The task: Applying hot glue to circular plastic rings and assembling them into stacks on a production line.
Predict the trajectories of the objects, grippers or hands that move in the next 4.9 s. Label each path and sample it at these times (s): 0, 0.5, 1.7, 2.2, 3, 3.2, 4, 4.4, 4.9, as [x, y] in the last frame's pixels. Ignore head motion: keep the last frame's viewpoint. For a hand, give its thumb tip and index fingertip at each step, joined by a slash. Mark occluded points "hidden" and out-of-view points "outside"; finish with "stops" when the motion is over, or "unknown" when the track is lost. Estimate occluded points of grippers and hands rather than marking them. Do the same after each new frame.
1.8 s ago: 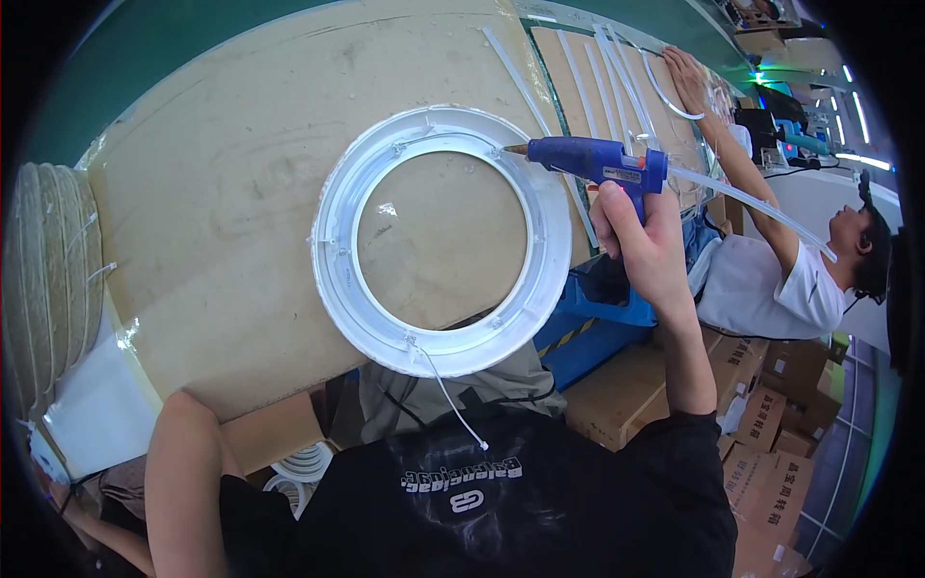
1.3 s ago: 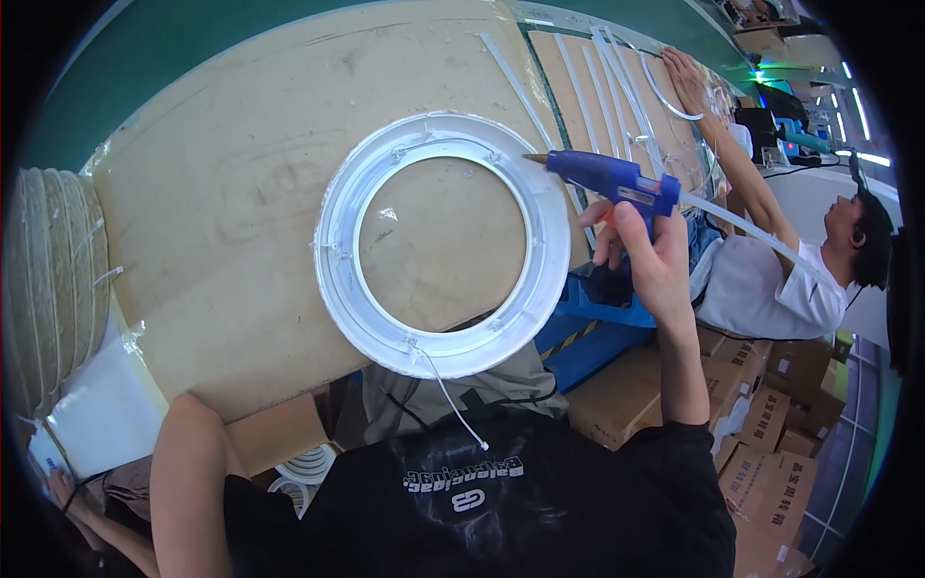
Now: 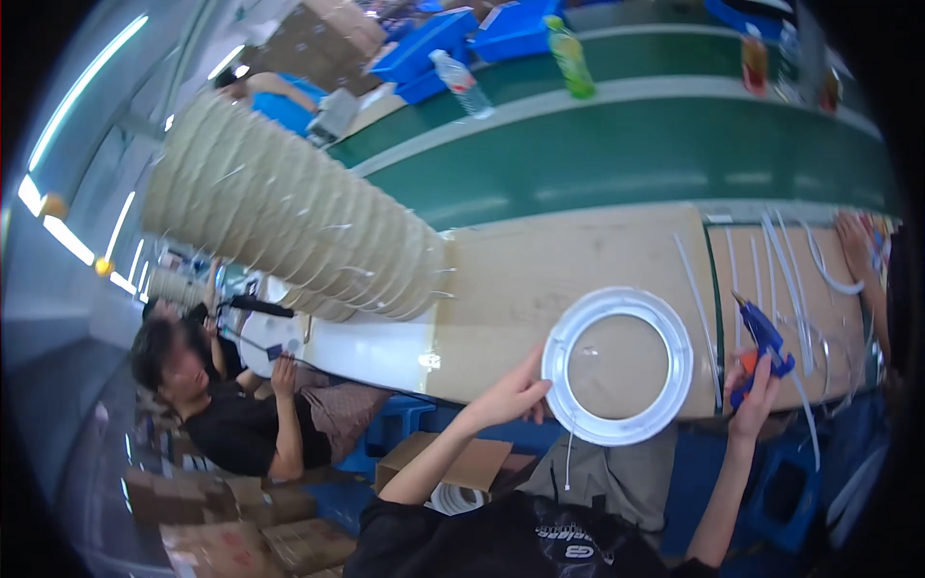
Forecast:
blue hot glue gun: [762, 337] [764, 322] [763, 320] [760, 321] [761, 322] [760, 320] [735, 311] [649, 286] [663, 306]
white plastic ring with wire lead: [617, 366] [540, 381] [361, 368] [359, 367] [350, 362] stops
left hand: [547, 381]/[544, 337] [478, 405]/[482, 362] [362, 404]/[361, 395] [362, 401]/[367, 396] [357, 393]/[366, 391] [356, 394]/[364, 390] [442, 424]/[450, 423] [506, 440]/[513, 438] [549, 373]/[554, 368]
right hand: [769, 358]/[750, 354] [775, 337]/[756, 333] [771, 331]/[751, 324] [769, 331]/[751, 322] [770, 330]/[752, 319] [770, 327]/[751, 322] [764, 315]/[748, 312] [674, 287]/[662, 289] [685, 331]/[685, 316]

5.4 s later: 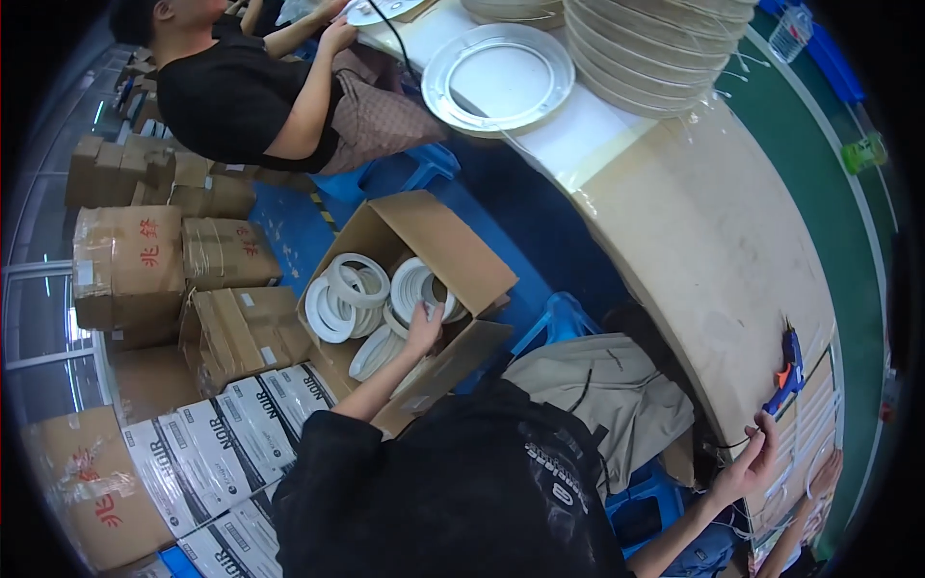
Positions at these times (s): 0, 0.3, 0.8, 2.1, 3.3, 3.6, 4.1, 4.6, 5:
stack of white plastic rings: [422, 289] [422, 289] [422, 289] hidden [482, 273] [479, 285] [475, 296] [460, 308] [574, 407]
bunch of white plastic rings: hidden hidden hidden hidden hidden hidden [425, 302] [385, 344] [426, 418]
left hand: [441, 300]/[425, 289] [480, 290]/[477, 295] [510, 298]/[505, 292] [593, 321]/[598, 328] [577, 333]/[584, 347] [467, 296]/[474, 310] [440, 298]/[447, 316] [420, 302]/[442, 311] [458, 331]/[516, 369]
right hand: [761, 435]/[768, 415] [705, 433]/[703, 419] [593, 395]/[591, 382] [609, 282]/[633, 227] [606, 274]/[626, 222] [625, 283]/[642, 228] [610, 275]/[630, 225] [614, 268]/[636, 227] [602, 378]/[617, 336]

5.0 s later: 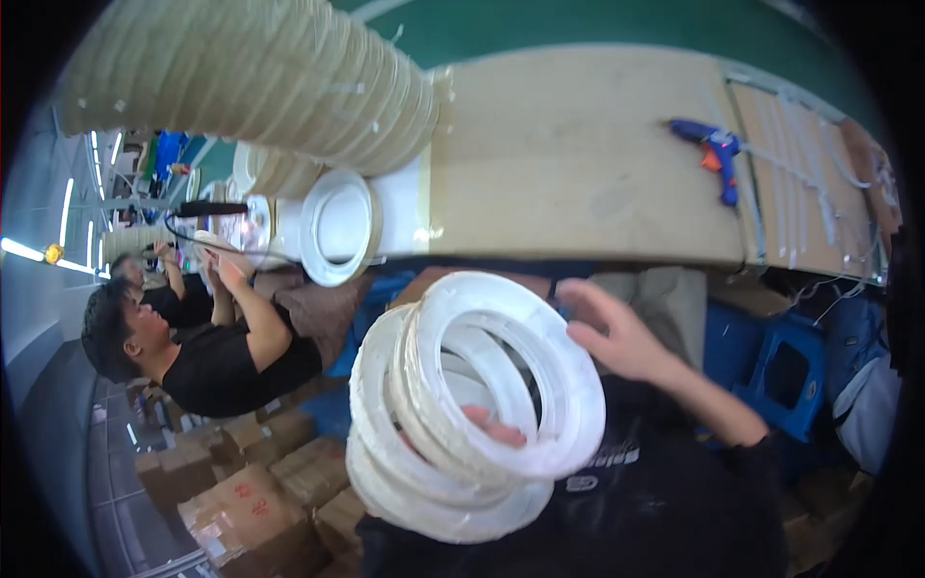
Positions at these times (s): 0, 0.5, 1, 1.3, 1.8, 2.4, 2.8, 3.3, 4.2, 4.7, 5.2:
stack of white plastic rings: [491, 387] [679, 129] [602, 26] [592, 55] [599, 52] [573, 52] [566, 45] [557, 49] [569, 84] [580, 68] [548, 81]
bunch of white plastic rings: [434, 462] [448, 194] [468, 141] [475, 165] [476, 194] [443, 257] [443, 283] [451, 285] [460, 277] stops
left hand: [412, 397]/[471, 390] [489, 174]/[572, 161] [481, 65]/[528, 44] [480, 80]/[514, 60] [477, 77]/[504, 52] [446, 150]/[490, 141] [441, 175]/[476, 162] [444, 180]/[478, 166] [467, 147]/[476, 123] [491, 137]/[465, 115] [472, 139]/[448, 108]
right hand: [569, 333]/[559, 293] [811, 187]/[744, 146] [709, 36]/[672, 43] [679, 47]/[647, 65] [682, 52]/[657, 69] [636, 26]/[624, 44] [613, 10]/[620, 25] [599, 22]/[584, 10] [628, 47]/[620, 50] [625, 24]/[617, 41] [596, 38]/[599, 59]

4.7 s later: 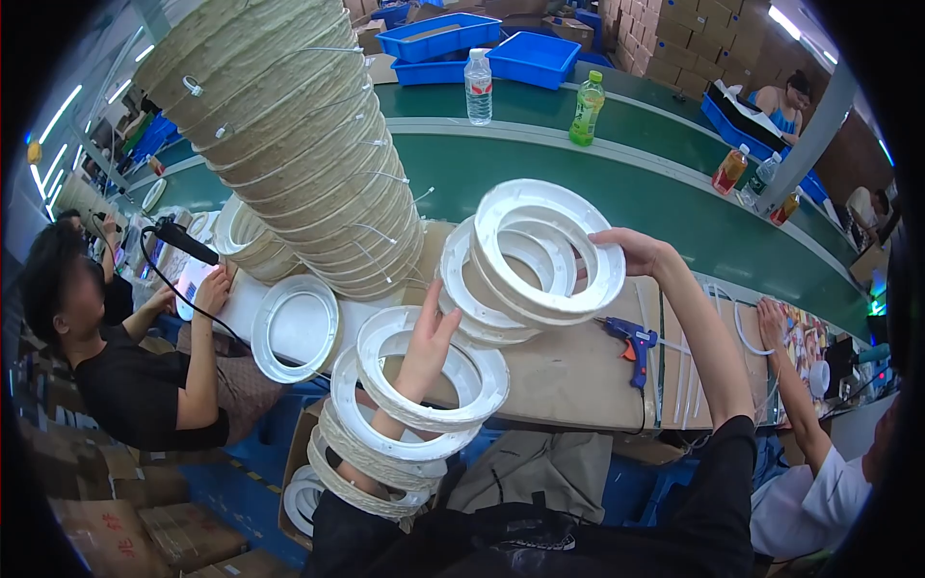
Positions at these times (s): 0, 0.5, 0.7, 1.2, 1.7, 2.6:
stack of white plastic rings: [535, 262] [506, 268] [507, 277] [505, 286] [511, 276] [511, 276]
bunch of white plastic rings: [405, 409] [406, 413] [402, 421] [363, 430] [349, 506] [337, 523]
left hand: [456, 312]/[436, 282] [445, 314]/[429, 276] [448, 329]/[433, 298] [415, 339]/[422, 321] [384, 470]/[404, 472] [403, 498]/[404, 498]
right hand: [585, 239]/[572, 246] [559, 248]/[553, 259] [558, 262]/[554, 261] [561, 274]/[554, 270] [579, 342]/[562, 344] [577, 351]/[557, 346]

